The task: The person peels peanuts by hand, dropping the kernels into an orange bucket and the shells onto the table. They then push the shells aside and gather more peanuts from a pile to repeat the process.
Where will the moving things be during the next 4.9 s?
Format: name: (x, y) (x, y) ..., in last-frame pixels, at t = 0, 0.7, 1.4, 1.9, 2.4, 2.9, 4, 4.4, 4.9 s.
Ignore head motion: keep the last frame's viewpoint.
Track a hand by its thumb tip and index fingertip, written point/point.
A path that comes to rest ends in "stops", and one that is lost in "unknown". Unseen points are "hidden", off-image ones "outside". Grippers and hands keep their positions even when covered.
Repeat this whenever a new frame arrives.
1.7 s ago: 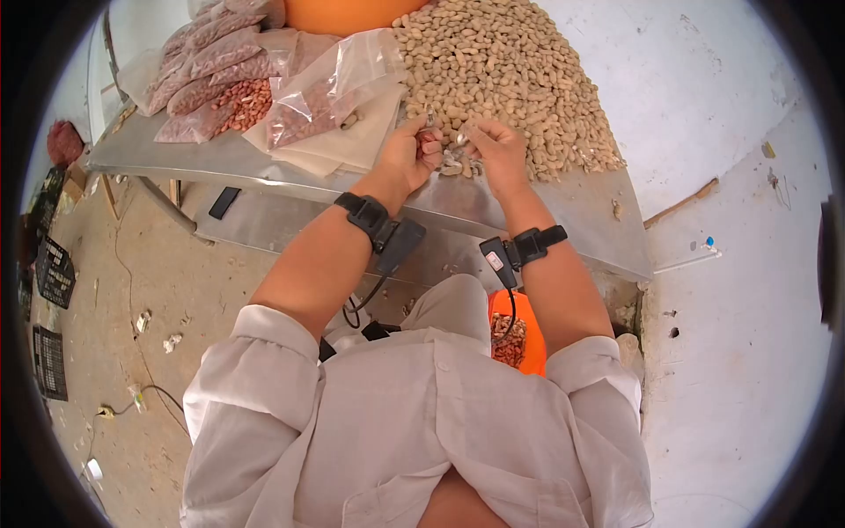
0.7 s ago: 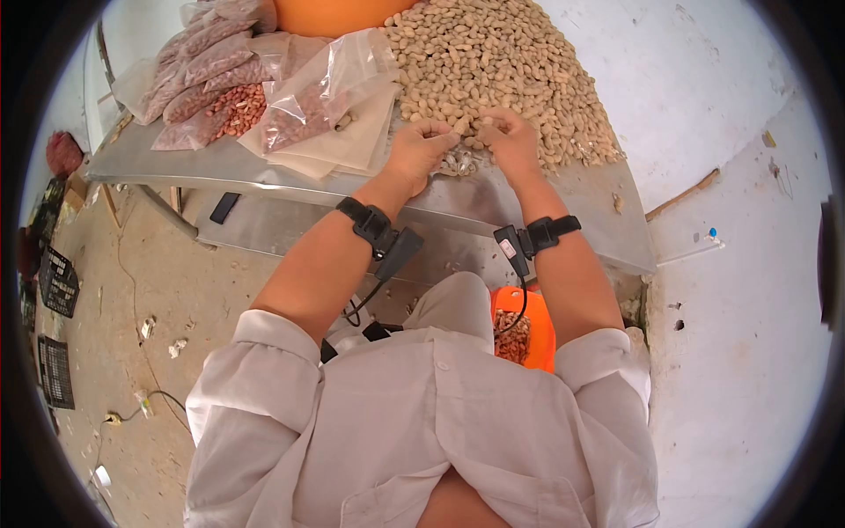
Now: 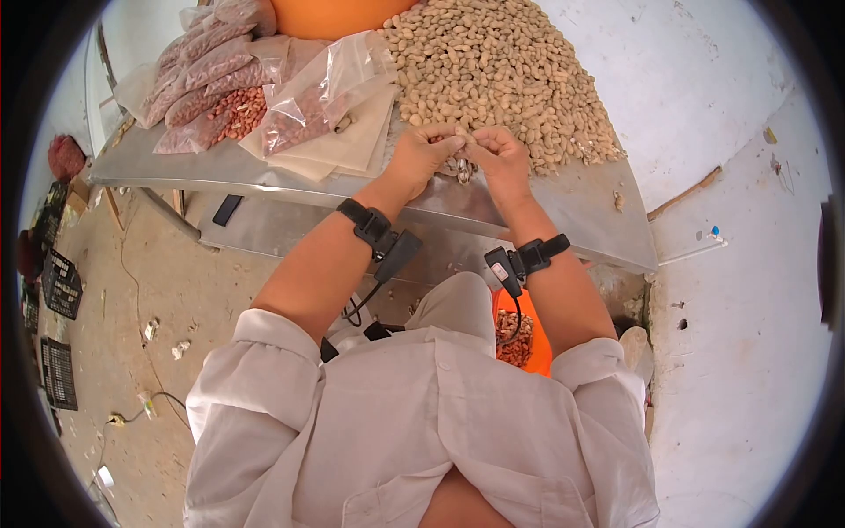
tan peanut pod: (465, 137) (457, 138) (443, 123) hidden hidden hidden hidden hidden hidden
tan peanut pod: hidden hidden hidden hidden hidden (488, 127) (457, 136) (451, 133) (450, 127)
left hand: (463, 139)/(468, 135) (457, 135)/(458, 136) (431, 122)/(440, 128) (414, 113)/(421, 116) (420, 114)/(429, 117) (438, 122)/(440, 121) (453, 134)/(454, 133) (449, 131)/(449, 133) (444, 127)/(448, 129)
right hand: (468, 147)/(472, 139) (460, 146)/(461, 147) (454, 125)/(451, 120) (477, 141)/(474, 137) (479, 145)/(469, 136) (486, 134)/(485, 123) (460, 141)/(460, 135) (456, 138)/(456, 134) (458, 129)/(450, 135)

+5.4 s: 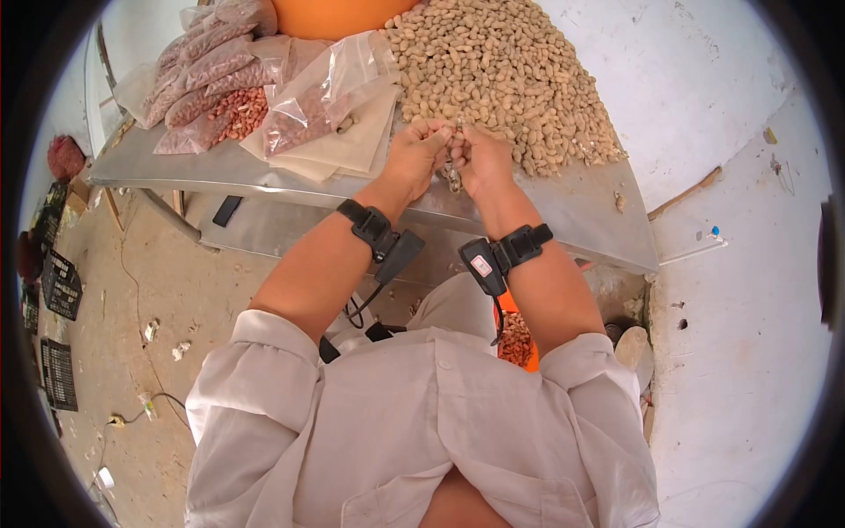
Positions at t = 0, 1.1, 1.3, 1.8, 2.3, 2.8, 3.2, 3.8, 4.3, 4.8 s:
handful of red peanut kernels: hidden (425, 138) (425, 136) (424, 137) (407, 137) hidden hidden hidden hidden hidden
tan peanut pod: (457, 128) (443, 120) (440, 119) (439, 121) hidden hidden hidden hidden hidden hidden
left hand: (449, 130)/(455, 128) (427, 118)/(437, 124) (424, 116)/(433, 125) (419, 117)/(429, 127) (404, 109)/(414, 113) (417, 114)/(421, 117) (444, 127)/(443, 122) (456, 136)/(457, 134) (449, 131)/(450, 128) (435, 122)/(448, 119)
right hand: (465, 126)/(461, 129) (457, 121)/(455, 112) (450, 124)/(449, 115) (445, 122)/(445, 113) (472, 144)/(472, 145) (460, 147)/(456, 140) (465, 133)/(465, 126) (460, 144)/(459, 145) (469, 129)/(464, 127) (463, 129)/(462, 123)

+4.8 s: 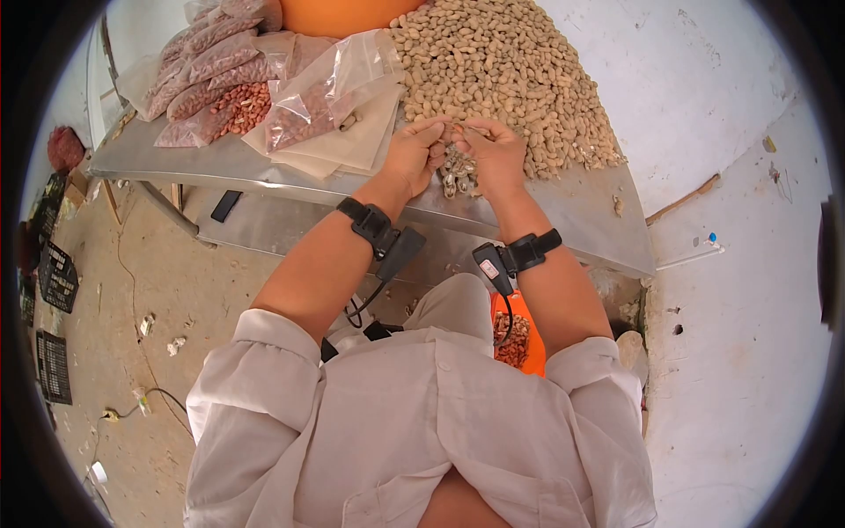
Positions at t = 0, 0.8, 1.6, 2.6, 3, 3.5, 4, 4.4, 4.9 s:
handful of red peanut kernels: hidden (406, 135) hidden hidden hidden hidden (425, 138) (419, 139) (404, 138)
tan peanut pod: hidden hidden (460, 122) (455, 133) (453, 129) (450, 123) (439, 121) (443, 122) hidden
left hand: (438, 122)/(451, 120) (403, 108)/(412, 116) (418, 111)/(424, 116) (452, 129)/(452, 128) (449, 127)/(446, 128) (442, 122)/(448, 120) (425, 116)/(435, 125) (418, 115)/(431, 120) (391, 112)/(413, 111)
right hand: (467, 130)/(465, 124) (470, 139)/(463, 137) (460, 131)/(460, 126) (459, 139)/(454, 139) (457, 132)/(453, 133) (466, 123)/(461, 123) (453, 126)/(450, 118) (456, 121)/(452, 111) (462, 140)/(464, 142)

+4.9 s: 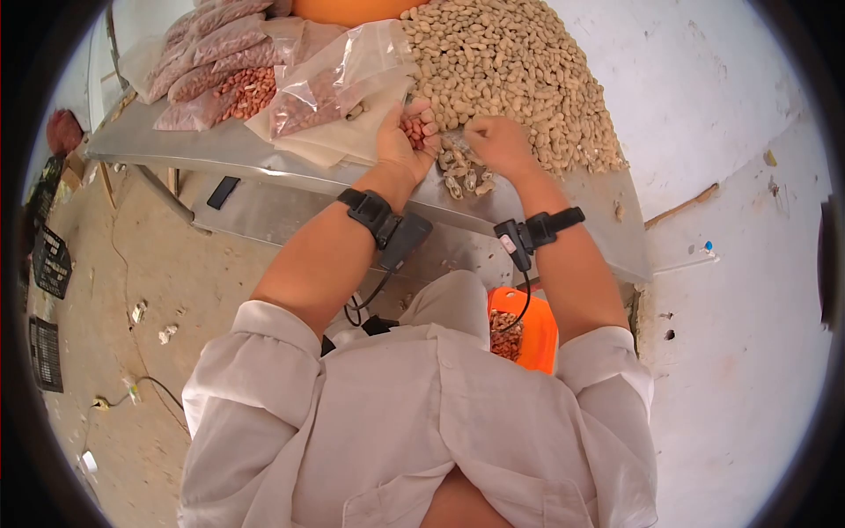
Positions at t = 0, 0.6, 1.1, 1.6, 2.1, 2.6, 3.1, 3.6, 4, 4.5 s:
handful of red peanut kernels: (413, 131) hidden hidden hidden hidden (436, 135) hidden hidden hidden hidden
tan peanut pod: hidden (462, 118) (464, 130) (462, 126) (463, 126) (453, 115) (483, 115) hidden hidden hidden
left hand: (401, 103)/(423, 103) (448, 116)/(452, 112) (463, 125)/(466, 129) (458, 121)/(462, 127) (460, 123)/(463, 125) (438, 109)/(449, 116) (430, 106)/(441, 110) (443, 107)/(449, 111) (485, 20)/(474, 28) (419, 31)/(409, 27)
right hand: (471, 136)/(473, 138) (468, 121)/(464, 118) (463, 132)/(463, 140) (465, 128)/(459, 131) (472, 121)/(465, 122) (466, 110)/(458, 110) (485, 119)/(482, 119) (530, 169)/(529, 162) (545, 186)/(544, 179) (548, 189)/(546, 183)

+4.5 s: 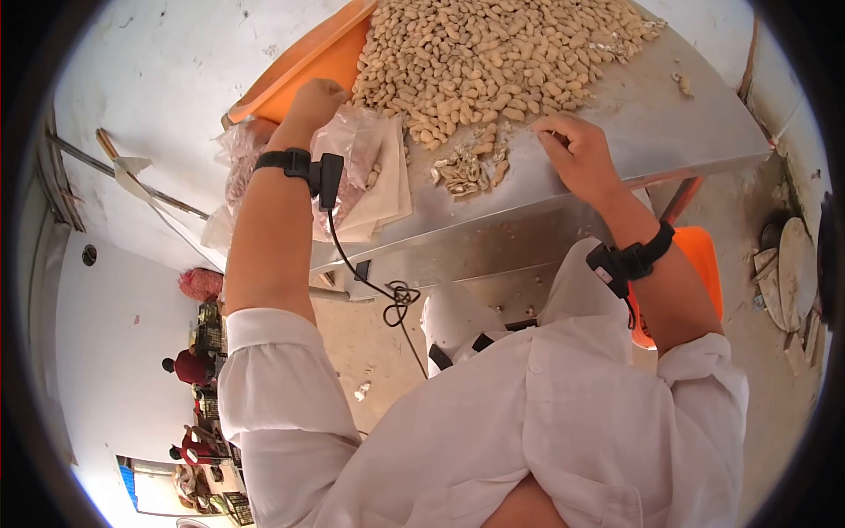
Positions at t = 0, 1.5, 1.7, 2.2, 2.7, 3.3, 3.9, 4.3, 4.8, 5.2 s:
left hand: (345, 94)/(341, 95) (377, 180)/(384, 167) (378, 179)/(381, 173) (407, 180)/(402, 176) (404, 129)/(413, 130) (402, 133)/(410, 134) (411, 136)/(418, 139) (412, 138)/(416, 136) (419, 142)/(429, 138) (398, 139)/(417, 134)
right hand: (546, 136)/(541, 130) (542, 138)/(537, 133) (542, 140)/(536, 134) (541, 139)/(535, 133) (524, 141)/(518, 134) (416, 141)/(407, 128) (421, 141)/(419, 127) (444, 145)/(440, 130) (451, 186)/(451, 142) (444, 195)/(443, 143)

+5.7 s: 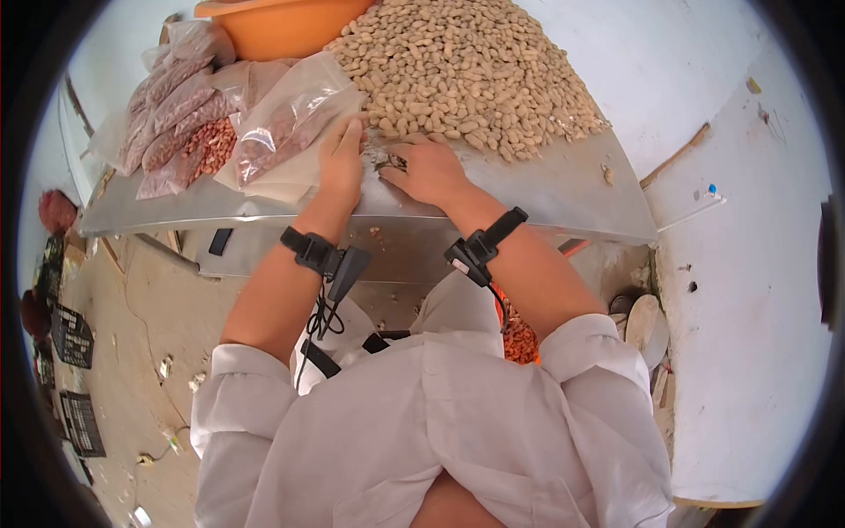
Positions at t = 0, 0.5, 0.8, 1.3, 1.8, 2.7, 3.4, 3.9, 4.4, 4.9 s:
small heap of empty peanut shells: (395, 162) (402, 164) (392, 164) (481, 170) (595, 202) hidden hidden hidden hidden hidden
right hand: (388, 174)/(394, 154) (403, 172)/(395, 152) (396, 172)/(395, 164) (484, 173)/(486, 171) (596, 204)/(598, 204) (630, 192)/(634, 177) (569, 137)/(555, 118) (594, 144)/(583, 132) (580, 149)/(571, 132) (571, 146)/(566, 136)

